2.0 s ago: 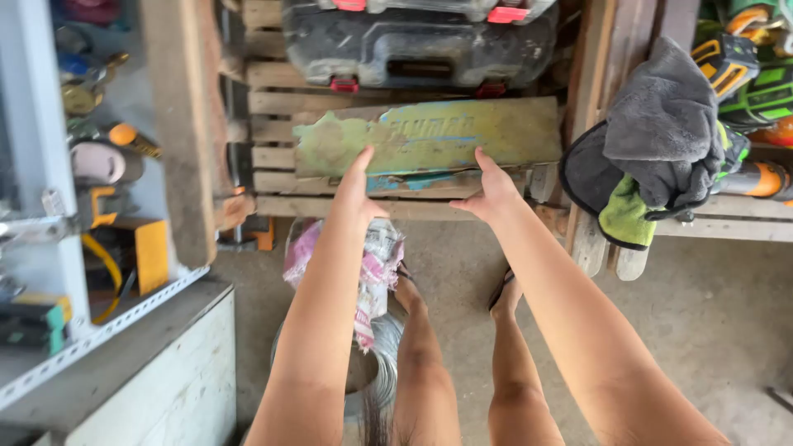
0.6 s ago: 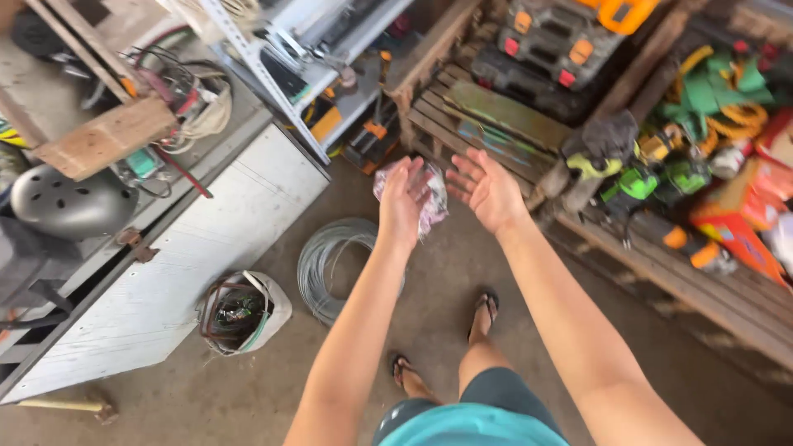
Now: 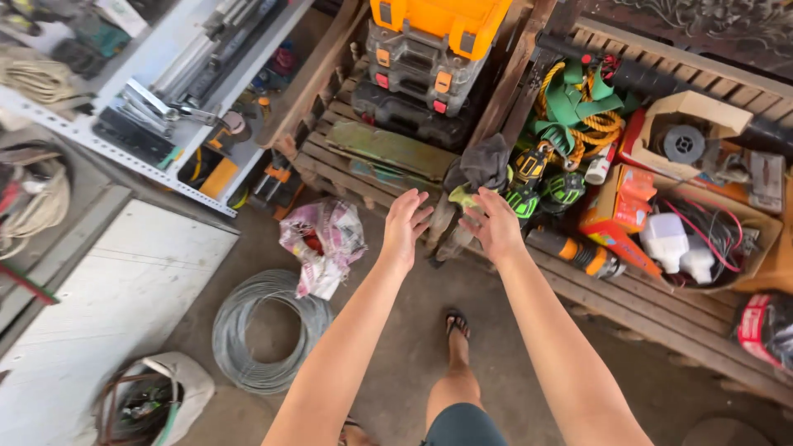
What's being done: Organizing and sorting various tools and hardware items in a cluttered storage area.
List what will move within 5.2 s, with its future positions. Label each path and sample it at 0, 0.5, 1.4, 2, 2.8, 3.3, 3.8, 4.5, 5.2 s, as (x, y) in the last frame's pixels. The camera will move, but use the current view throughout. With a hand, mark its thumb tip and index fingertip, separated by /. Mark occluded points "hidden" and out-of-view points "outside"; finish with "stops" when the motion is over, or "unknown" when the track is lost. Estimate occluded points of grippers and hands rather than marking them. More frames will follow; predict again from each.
grey and green cloth: (478, 171) (480, 173) (223, 316) outside outside outside outside (78, 343) (356, 407)
left hand: (413, 199)/(415, 190) (449, 175)/(442, 176) (231, 314)/(205, 302) outside outside outside outside (4, 351)/(81, 330) (201, 303)/(239, 286)
right hand: (483, 191)/(480, 187) (475, 191)/(487, 163) (222, 311)/(207, 300) outside/(71, 424) outside outside outside (72, 332)/(81, 291) (435, 435)/(405, 382)

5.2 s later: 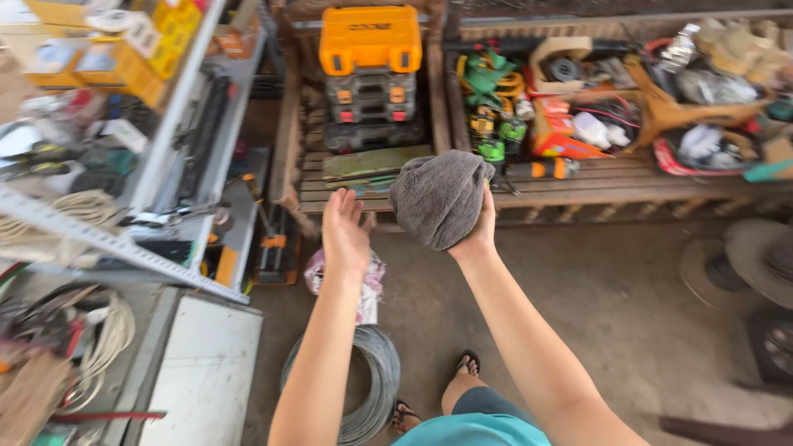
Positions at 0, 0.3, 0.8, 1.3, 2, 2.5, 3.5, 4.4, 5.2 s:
grey and green cloth: (440, 198) (562, 207) (747, 219) outside (792, 129) (731, 149) (643, 185) (636, 189) (629, 189)
left hand: (333, 199)/(344, 192) (415, 184)/(426, 178) (608, 166)/(611, 165) (680, 137)/(682, 139) (780, 146)/(770, 120) (720, 151)/(702, 148) (596, 203)/(589, 186) (589, 197)/(579, 183) (587, 194)/(576, 181)
right hand: (482, 179)/(455, 167) (615, 202)/(584, 179) outside/(781, 194) outside outside/(791, 126) (728, 145)/(735, 146) (629, 187)/(641, 171) (635, 180)/(639, 178) (622, 186)/(627, 173)

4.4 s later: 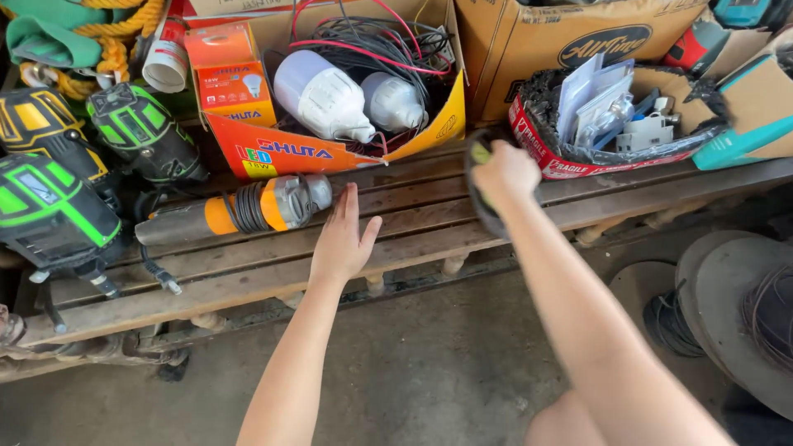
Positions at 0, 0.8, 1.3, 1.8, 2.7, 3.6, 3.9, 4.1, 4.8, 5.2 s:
grey and green cloth: (488, 183) (470, 186) (463, 181) (420, 196) (464, 174) (403, 199) (410, 196) (402, 218) (202, 262) (169, 263)
left hand: (376, 218)/(349, 183) (368, 211)/(339, 179) (359, 211)/(341, 182) (361, 200)/(346, 171) (351, 193)/(337, 161) (255, 249)/(248, 242) (165, 262)/(156, 246) (116, 259)/(92, 235) (130, 271)/(112, 235) (130, 268)/(133, 255)
right hand: (481, 164)/(491, 158) (452, 181)/(460, 149) (454, 177)/(444, 155) (395, 199)/(390, 190) (463, 174)/(452, 165) (386, 206)/(377, 170) (397, 202)/(386, 177) (380, 219)/(373, 192) (189, 253)/(185, 186) (170, 275)/(155, 236)

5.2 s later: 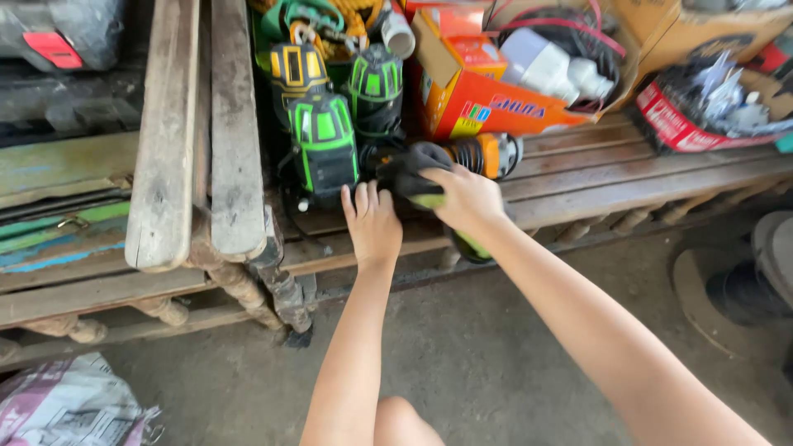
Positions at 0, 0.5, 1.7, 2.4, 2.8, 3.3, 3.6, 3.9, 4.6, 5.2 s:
grey and green cloth: (436, 196) (427, 202) (586, 161) (587, 158) (586, 152) (563, 57) (605, 55) (599, 51) (570, 12) outside
large white LED bulb: (538, 64) (538, 64) (538, 64) (549, 26) outside (487, 39) (548, 34) (541, 24) outside outside
left hand: (385, 205)/(383, 195) (387, 208)/(387, 189) (575, 91)/(585, 55) (570, 21)/(489, 21) (552, 18)/outside (516, 50)/(495, 31) (551, 48)/(515, 23) (565, 43)/(534, 20) outside outside
right hand: (437, 205)/(426, 173) (417, 208)/(412, 182) (578, 152)/(570, 131) (576, 154)/(577, 125) (576, 148)/(581, 120) (554, 76)/(583, 8) (616, 37)/(622, 10) (606, 52)/outside outside outside

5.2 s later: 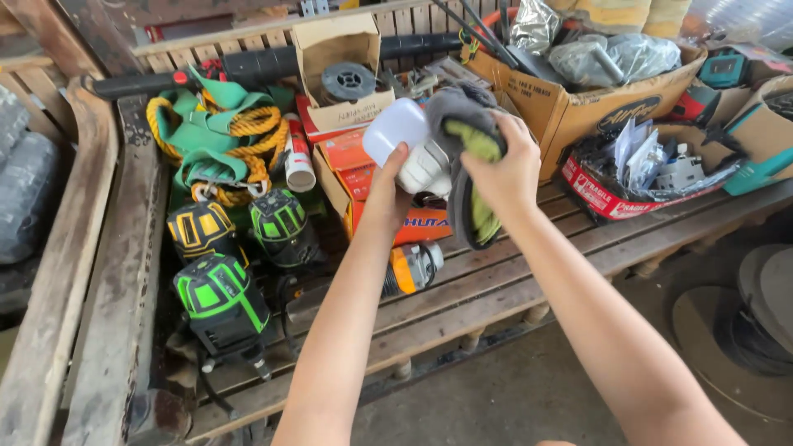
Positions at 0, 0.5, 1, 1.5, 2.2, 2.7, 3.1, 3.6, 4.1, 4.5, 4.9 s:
grey and green cloth: (471, 155) (471, 158) (453, 161) (450, 147) (454, 148) (414, 143) (426, 134) (446, 130) (450, 129) (417, 156) (457, 132)
large white LED bulb: (408, 147) (393, 149) (376, 144) (383, 143) (390, 138) (362, 134) (384, 149) (385, 143) (385, 142) (369, 136) (389, 148)
left hand: (399, 148)/(408, 135) (386, 148)/(376, 137) (368, 138)/(377, 136) (384, 141)/(377, 132) (369, 149)/(390, 132) (381, 149)/(384, 134) (381, 152)/(388, 136) (376, 148)/(386, 134) (368, 146)/(385, 134) (376, 151)/(391, 135) (380, 149)/(376, 134)
right hand: (470, 151)/(485, 113) (472, 141)/(483, 115) (471, 177)/(442, 145) (463, 152)/(438, 119) (450, 142)/(449, 104) (432, 167)/(407, 132) (437, 138)/(409, 100) (448, 143)/(435, 98) (454, 141)/(445, 99) (423, 178)/(413, 136) (460, 142)/(462, 105)

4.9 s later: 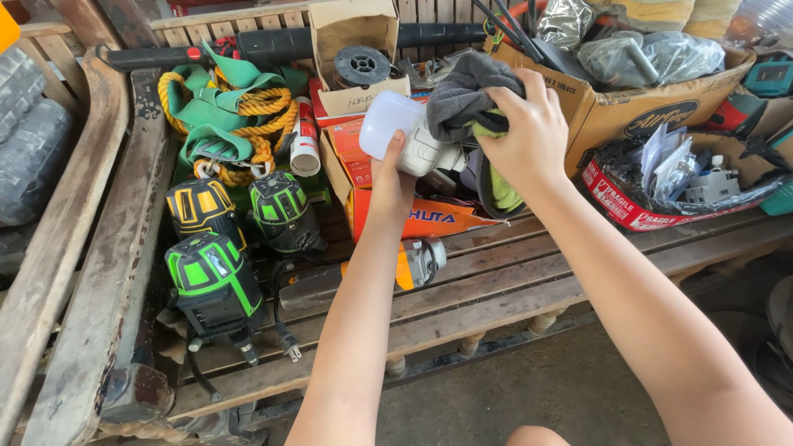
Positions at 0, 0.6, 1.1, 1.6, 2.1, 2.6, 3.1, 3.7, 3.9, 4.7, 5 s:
grey and green cloth: (478, 121) (503, 110) (452, 167) (467, 164) (467, 167) (497, 154) (609, 123) (624, 179) (636, 191) (565, 211) (515, 225)
large white LED bulb: (406, 134) (408, 135) (393, 129) (401, 134) (401, 135) (409, 137) (439, 142) (497, 159) stops
left hand: (397, 134)/(395, 119) (393, 132)/(396, 120) (387, 131)/(401, 120) (388, 133)/(394, 120) (390, 134)/(393, 121) (393, 140)/(398, 125) (434, 133)/(396, 127) (495, 168)/(520, 148) (527, 176)/(507, 154) (402, 166)/(380, 152) (414, 214)/(372, 165)
right hand: (481, 132)/(487, 92) (507, 118)/(514, 81) (463, 202)/(438, 164) (475, 175)/(454, 153) (481, 182)/(457, 155) (495, 161)/(497, 114) (627, 106)/(666, 74) (658, 163)/(664, 146) (667, 175)/(672, 154) (574, 195)/(583, 174) (509, 207)/(516, 184)

